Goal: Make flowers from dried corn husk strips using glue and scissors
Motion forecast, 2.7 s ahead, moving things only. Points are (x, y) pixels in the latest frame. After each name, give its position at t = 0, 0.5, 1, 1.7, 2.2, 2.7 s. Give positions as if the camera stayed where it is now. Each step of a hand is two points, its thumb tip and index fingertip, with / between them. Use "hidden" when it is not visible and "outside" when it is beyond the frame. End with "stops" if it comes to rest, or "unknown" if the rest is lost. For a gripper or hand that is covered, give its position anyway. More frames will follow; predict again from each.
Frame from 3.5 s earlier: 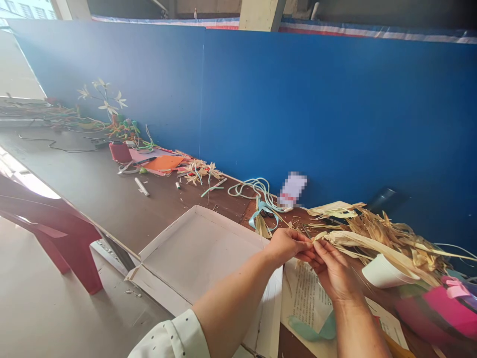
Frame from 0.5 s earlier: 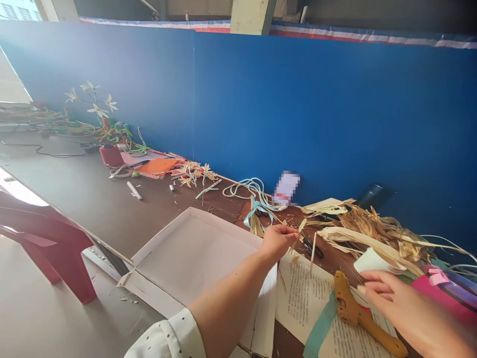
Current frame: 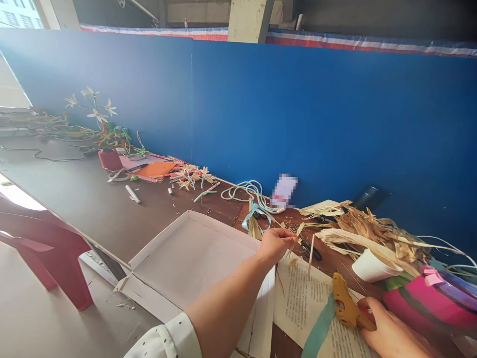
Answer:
yellow hot glue gun: (346, 301) (333, 281) (323, 265) stops

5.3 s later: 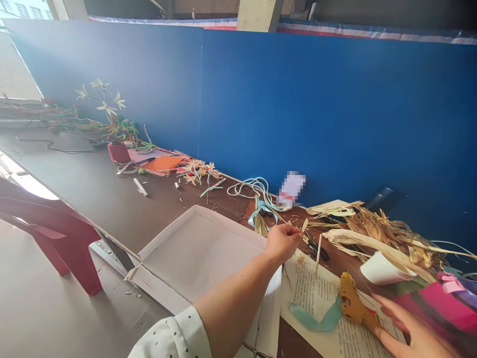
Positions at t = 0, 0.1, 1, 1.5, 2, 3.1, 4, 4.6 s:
left hand: (302, 234)/(302, 235) (302, 235)/(302, 235) (301, 236)/(302, 236) (302, 233)/(302, 234) (303, 236)/(303, 237) (316, 237)/(309, 241) (307, 239)/(307, 240) (309, 239)/(307, 239)
right hand: (374, 310)/(369, 290) (365, 294)/(362, 285) (312, 252)/(311, 255) (318, 239)/(318, 238) (317, 236)/(319, 237) (316, 240)/(316, 238) (313, 236)/(313, 238) (312, 236)/(312, 239)

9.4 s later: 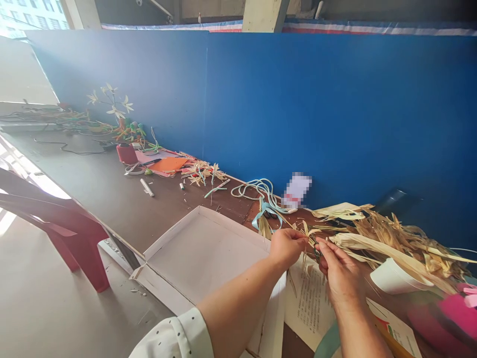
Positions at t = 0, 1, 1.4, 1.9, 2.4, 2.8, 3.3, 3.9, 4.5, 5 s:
corn husk flower on a thin stem: (309, 237) (308, 237) (310, 239) (316, 246) (315, 243) (308, 238) (310, 240) (311, 240) (310, 241) (314, 241)
left hand: (308, 239)/(309, 241) (304, 240)/(309, 240) (307, 246)/(311, 248) (313, 253)/(320, 256) (308, 245)/(314, 247) (302, 241)/(307, 241) (306, 249)/(306, 252) (310, 242)/(309, 242) (313, 241)/(310, 240) (314, 245)/(313, 243)
right hand: (320, 242)/(317, 237) (315, 245)/(312, 239) (325, 248)/(316, 238) (346, 257)/(326, 247) unknown

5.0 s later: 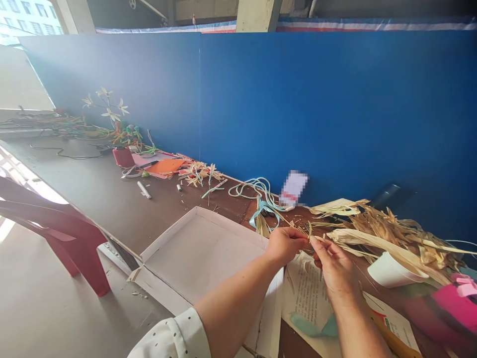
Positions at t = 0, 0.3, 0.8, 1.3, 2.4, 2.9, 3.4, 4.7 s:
corn husk flower on a thin stem: (310, 238) (311, 239) (312, 240) (312, 240) (309, 237) (301, 231) (303, 232) (309, 239)
left hand: (310, 241)/(309, 240) (311, 243)/(310, 241) (312, 245)/(311, 242) (312, 246)/(312, 243) (309, 241)/(309, 241) (302, 234)/(302, 234) (303, 236)/(303, 236) (312, 235)/(309, 237)
right hand: (312, 239)/(312, 239) (313, 239)/(313, 242) (314, 239)/(314, 241) (315, 240)/(317, 244) (321, 240)/(320, 236) (313, 258)/(313, 261) unknown

